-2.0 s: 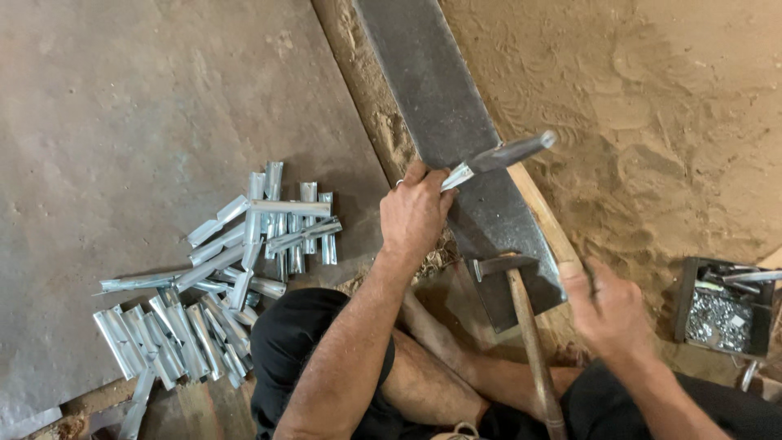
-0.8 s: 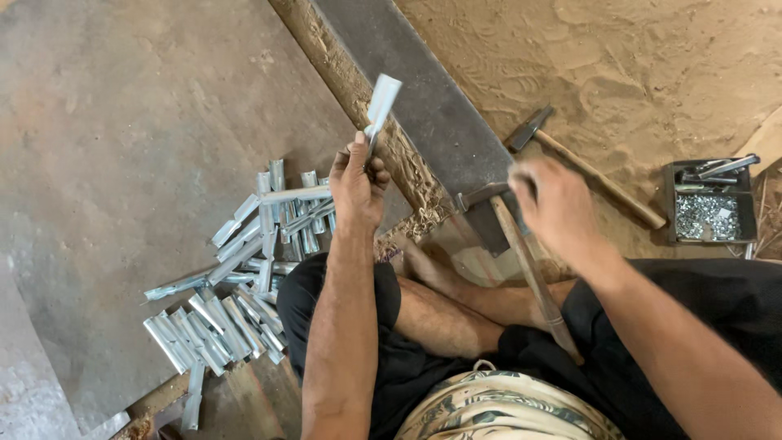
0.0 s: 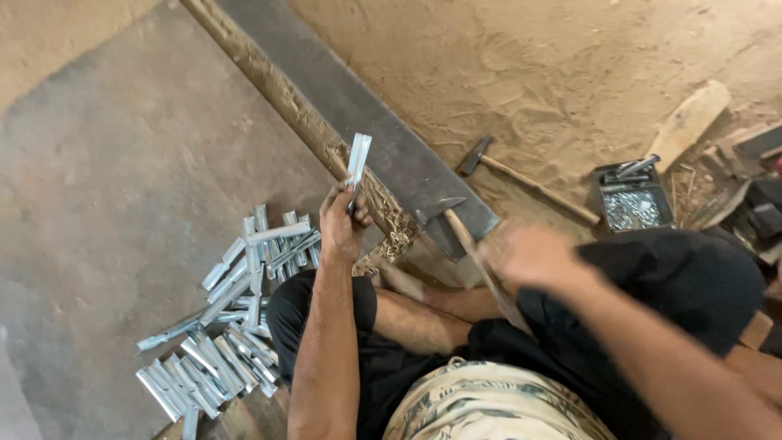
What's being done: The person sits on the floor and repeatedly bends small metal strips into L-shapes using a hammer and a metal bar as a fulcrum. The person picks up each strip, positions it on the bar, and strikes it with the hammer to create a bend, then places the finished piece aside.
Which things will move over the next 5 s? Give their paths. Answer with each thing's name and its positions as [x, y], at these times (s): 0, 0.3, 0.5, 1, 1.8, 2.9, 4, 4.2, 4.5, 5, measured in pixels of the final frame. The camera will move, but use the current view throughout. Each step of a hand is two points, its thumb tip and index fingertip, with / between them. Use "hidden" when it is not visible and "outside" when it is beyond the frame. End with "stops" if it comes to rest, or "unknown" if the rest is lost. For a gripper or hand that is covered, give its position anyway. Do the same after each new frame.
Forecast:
slim pointed hammer with wooden handle: [474, 254] [485, 278] [547, 292] [544, 276] [485, 244] [481, 241] [521, 258] [521, 258] [501, 260] [502, 218]
notched silver metal strip: [354, 178] [330, 212] [330, 231] [411, 221] [421, 234] [422, 253] [454, 299] [449, 274] [424, 214] [425, 213]
left hand: [350, 190]/[352, 186] [330, 218]/[329, 217] [329, 232]/[324, 237] [406, 224]/[399, 222] [414, 238]/[409, 234] [415, 254]/[424, 264] [456, 292]/[456, 263] [460, 295]/[456, 247] [432, 229]/[422, 216] [440, 239]/[393, 197]
right hand: [493, 256]/[512, 242] [484, 304]/[488, 277] [547, 360]/[546, 308] [564, 329]/[575, 286] [512, 273]/[500, 246] [513, 272]/[503, 241] [459, 302]/[457, 302] [462, 266]/[467, 256] [498, 277]/[509, 248] [506, 237]/[504, 207]

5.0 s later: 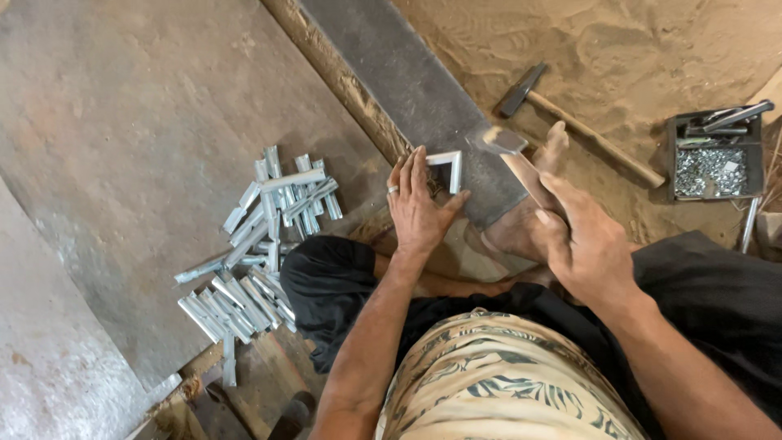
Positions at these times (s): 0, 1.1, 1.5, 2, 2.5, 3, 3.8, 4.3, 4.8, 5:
slim pointed hammer with wooden handle: [541, 196] [533, 225] [547, 189] [517, 207] [543, 184] [506, 210] [549, 232] stops
notched silver metal strip: [452, 163] [368, 153] stops
notched silver metal strip: [292, 180] [249, 167] [445, 177] [447, 178] [444, 185] [446, 185] [457, 221] [482, 268] [481, 278] [474, 283]
left hand: [466, 195]/[415, 146] [258, 180]/[252, 166] [425, 191]/[425, 181] [427, 196]/[431, 186] [433, 195]/[436, 193] [437, 195]/[448, 200] [444, 229]/[440, 216] [483, 288]/[481, 249] [455, 276]/[472, 255] [441, 292]/[479, 233]
right hand: [542, 217]/[546, 182] [530, 247]/[529, 245] [560, 230]/[567, 197] [540, 239]/[532, 204] [556, 220]/[559, 185] [525, 239]/[518, 205] [531, 252]/[541, 211] [485, 290]/[480, 279] [474, 302]/[487, 268] [477, 303]/[480, 259]

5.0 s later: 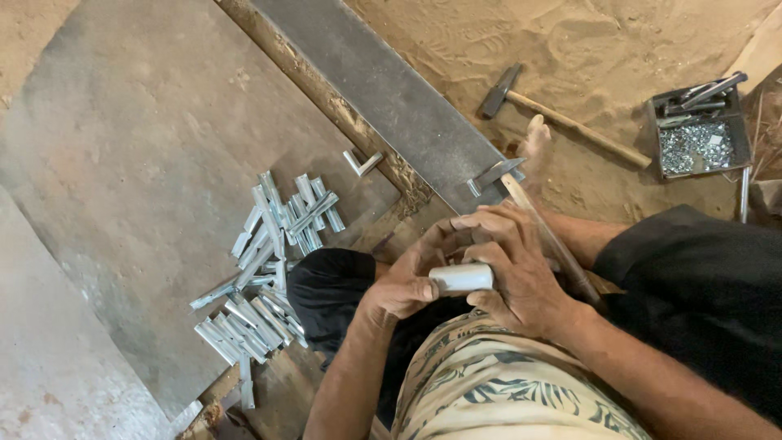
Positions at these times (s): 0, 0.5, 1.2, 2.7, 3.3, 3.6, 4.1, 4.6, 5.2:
slim pointed hammer with wooden handle: [541, 227] [544, 213] [493, 200] [522, 210] [490, 200] [483, 206] [490, 205] [499, 203] [508, 212]
notched silver metal strip: [462, 279] [433, 154] [444, 150] [378, 136] stops
notched silver metal strip: [313, 214] [313, 214] [313, 214] [301, 213] [424, 181] [432, 179] [435, 188] [431, 189] [470, 262]
left hand: [429, 291]/[467, 232] [450, 183]/[400, 141] [461, 186]/[402, 135] [292, 216]/[288, 209] [414, 193]/[398, 173] [421, 192]/[409, 181] [430, 193]/[437, 204] [426, 194]/[436, 209] [464, 274]/[460, 246]
right hand: [464, 298]/[465, 255] [550, 239]/[561, 209] [516, 228]/[500, 193] [532, 232]/[525, 224] [531, 227]/[523, 195] [521, 233]/[509, 201] [525, 231]/[519, 201] [527, 229]/[523, 197] [488, 275]/[495, 266]

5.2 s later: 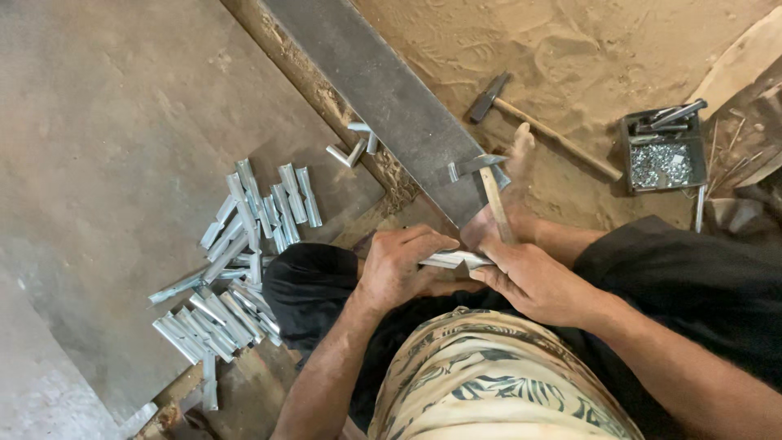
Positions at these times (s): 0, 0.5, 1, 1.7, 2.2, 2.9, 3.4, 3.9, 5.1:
slim pointed hammer with wooden handle: [503, 222] [503, 222] [503, 222] [503, 222] [510, 215] [502, 212] [502, 213] [497, 216] [500, 175]
notched silver metal strip: [459, 259] [474, 232] [469, 241] [488, 240] [433, 149] stops
left hand: [454, 271]/[453, 242] [440, 237]/[445, 212] [439, 235]/[448, 222] [458, 252]/[484, 237] [441, 176]/[414, 164] [459, 264]/[440, 219] [455, 270]/[422, 207] [452, 190]/[388, 121] [441, 184]/[407, 126]
right hand: [475, 273]/[481, 265] [497, 251]/[497, 224] [478, 263]/[488, 232] [492, 249]/[492, 226] [495, 238]/[507, 202] [484, 231]/[502, 220] [487, 227]/[504, 216] [489, 241]/[497, 227] [513, 206]/[518, 176]

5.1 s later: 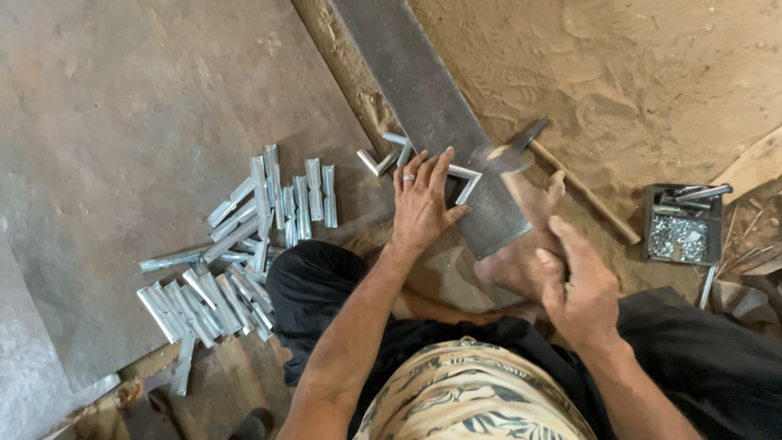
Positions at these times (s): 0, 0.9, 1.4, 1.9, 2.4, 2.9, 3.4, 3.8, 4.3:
slim pointed hammer with wooden handle: [541, 220] [542, 227] [545, 240] [553, 238] [521, 235] [525, 231] [504, 242] [548, 260] [548, 260]
notched silver metal strip: [469, 178] [416, 179] stops
notched silver metal strip: [329, 196] [339, 184] [436, 193] [440, 195] [442, 203] [441, 205] [439, 213] [478, 267] [483, 315]
left hand: [465, 213]/[446, 149] [330, 200]/[322, 194] [433, 211]/[417, 202] [433, 206]/[427, 194] [433, 212]/[432, 202] [436, 207]/[436, 210] [436, 213]/[441, 223] [460, 273]/[457, 256] [482, 323]/[490, 298]
right hand: [543, 252]/[554, 224] [543, 252]/[555, 231] [549, 262]/[556, 239] [562, 269]/[572, 239] [531, 266]/[532, 232] [538, 265]/[542, 232] [522, 273]/[523, 241] [529, 294]/[543, 256] [494, 331]/[509, 324]

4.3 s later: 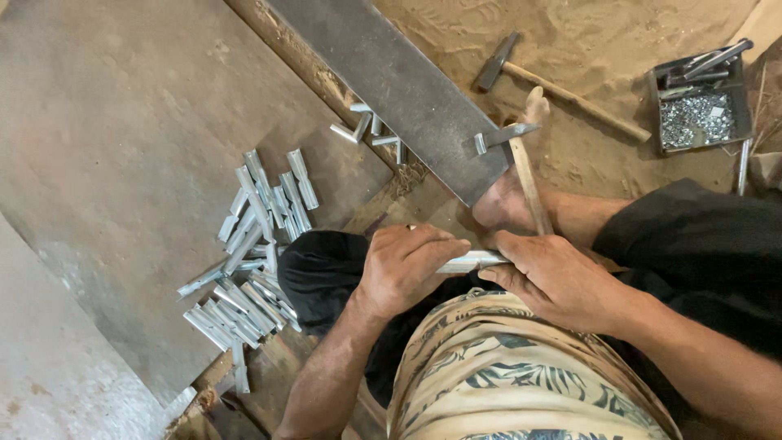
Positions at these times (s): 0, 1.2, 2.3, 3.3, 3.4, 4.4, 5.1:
slim pointed hammer with wooden handle: [532, 196] [532, 196] [486, 167] [513, 182] [515, 185] [488, 172] [479, 170]
notched silver metal strip: [477, 259] [474, 173] [435, 124] [364, 145] stops
notched silver metal strip: [303, 180] [303, 180] [303, 180] [280, 176] [258, 188] [419, 155] [424, 154]
notched silver metal strip: [295, 202] [295, 202] [295, 202] [295, 202] [271, 194] [283, 171] [283, 171]
left hand: [467, 268]/[463, 243] [471, 216]/[434, 152] [448, 159]/[388, 109] [277, 183]/[273, 188] [255, 195]/[253, 197] [415, 162]/[408, 156] [419, 160]/[429, 172]
right hand: [484, 274]/[500, 263] [501, 196]/[513, 156] [506, 194]/[490, 154] [518, 205]/[516, 183] [529, 215]/[522, 213] [530, 211]/[520, 175] [518, 206]/[511, 173]

